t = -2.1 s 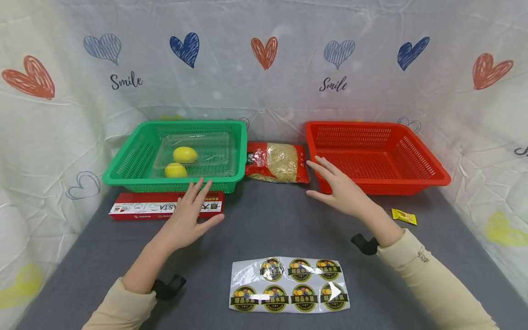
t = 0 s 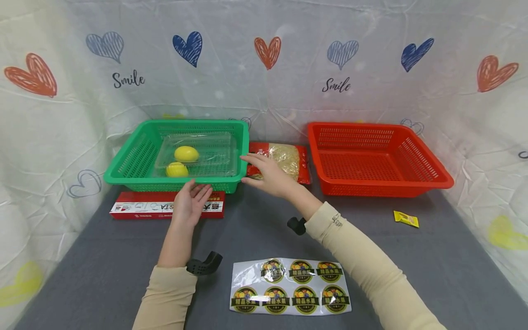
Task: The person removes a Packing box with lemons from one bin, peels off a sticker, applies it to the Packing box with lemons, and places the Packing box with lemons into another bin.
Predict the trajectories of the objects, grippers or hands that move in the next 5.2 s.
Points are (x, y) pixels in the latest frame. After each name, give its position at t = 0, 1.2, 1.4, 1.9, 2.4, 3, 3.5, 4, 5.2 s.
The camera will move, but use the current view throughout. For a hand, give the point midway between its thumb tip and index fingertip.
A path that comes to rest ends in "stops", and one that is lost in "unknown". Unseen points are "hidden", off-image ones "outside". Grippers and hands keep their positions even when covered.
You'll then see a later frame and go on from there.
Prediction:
clear plastic box with two lemons: (197, 156) (197, 156) (197, 156) (194, 155) (192, 156) (190, 155) (192, 154) (194, 148) (205, 148)
right hand: (239, 169) (210, 160) (212, 156) (213, 155) (211, 154) (211, 150) (212, 150) (219, 145) (246, 146)

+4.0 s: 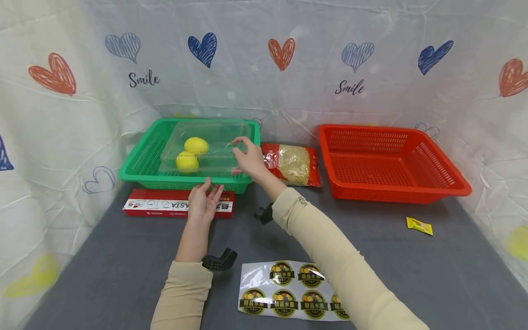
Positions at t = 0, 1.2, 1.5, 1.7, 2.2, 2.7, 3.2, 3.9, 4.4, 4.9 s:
clear plastic box with two lemons: (207, 148) (218, 148) (227, 150) (235, 154) (257, 169) (274, 190) (287, 203) (294, 220) stops
right hand: (231, 145) (258, 147) (270, 151) (277, 155) (301, 173) (320, 197) (335, 213) (340, 230) stops

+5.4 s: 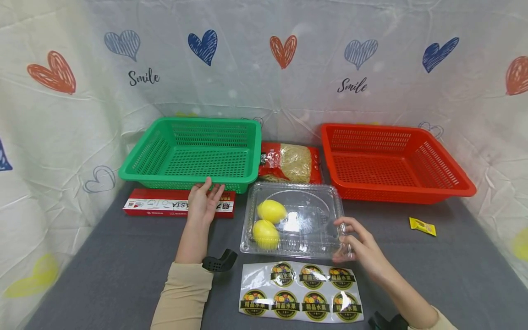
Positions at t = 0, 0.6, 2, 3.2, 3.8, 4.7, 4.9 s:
right hand: (336, 231) (335, 226) (334, 214) (341, 235) (322, 252) (293, 267) (287, 269)

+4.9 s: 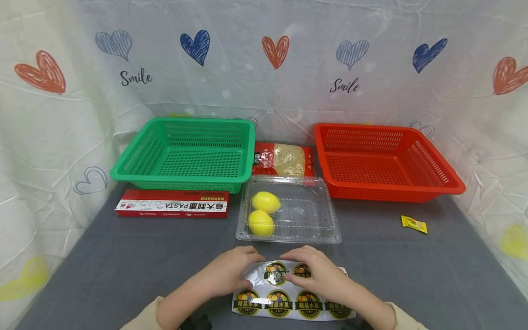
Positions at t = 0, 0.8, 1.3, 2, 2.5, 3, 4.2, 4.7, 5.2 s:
round black and gold fruit sticker: (276, 273) (276, 273) (276, 273) (275, 275) (277, 275) (280, 273) (285, 256) (286, 238) (287, 213)
left hand: (257, 276) (257, 279) (257, 279) (257, 278) (256, 278) (259, 273) (272, 254) (274, 237) (276, 212)
right hand: (280, 268) (277, 270) (277, 272) (279, 271) (282, 269) (283, 267) (293, 258) (294, 242) (295, 214)

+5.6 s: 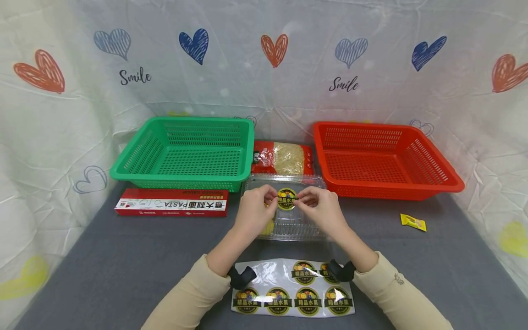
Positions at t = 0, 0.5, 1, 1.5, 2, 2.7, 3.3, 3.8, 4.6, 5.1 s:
left hand: (276, 198) (276, 197) (274, 199) (275, 199) (274, 199) (273, 194) (262, 192) (253, 192) (247, 192) (247, 193)
right hand: (294, 202) (292, 199) (291, 201) (291, 200) (293, 198) (296, 193) (309, 188) (331, 185) (360, 189) (374, 189)

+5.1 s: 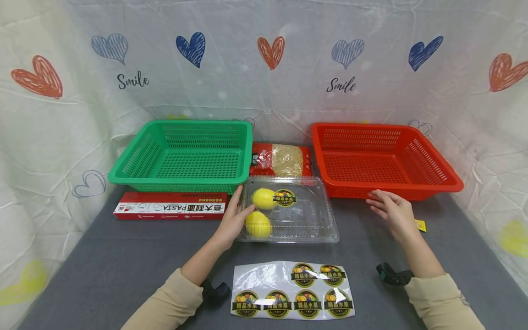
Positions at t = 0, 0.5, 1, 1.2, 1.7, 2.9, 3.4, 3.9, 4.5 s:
clear plastic box with two lemons: (286, 210) (286, 210) (286, 212) (286, 212) (288, 220) (313, 204) (327, 180) (339, 165) (361, 154)
round black and gold fruit sticker: (285, 197) (285, 198) (284, 200) (283, 200) (285, 206) (311, 187) (324, 164) (337, 151) (358, 141)
right hand: (373, 190) (382, 189) (396, 182) (399, 184) (395, 182) (392, 182) unknown

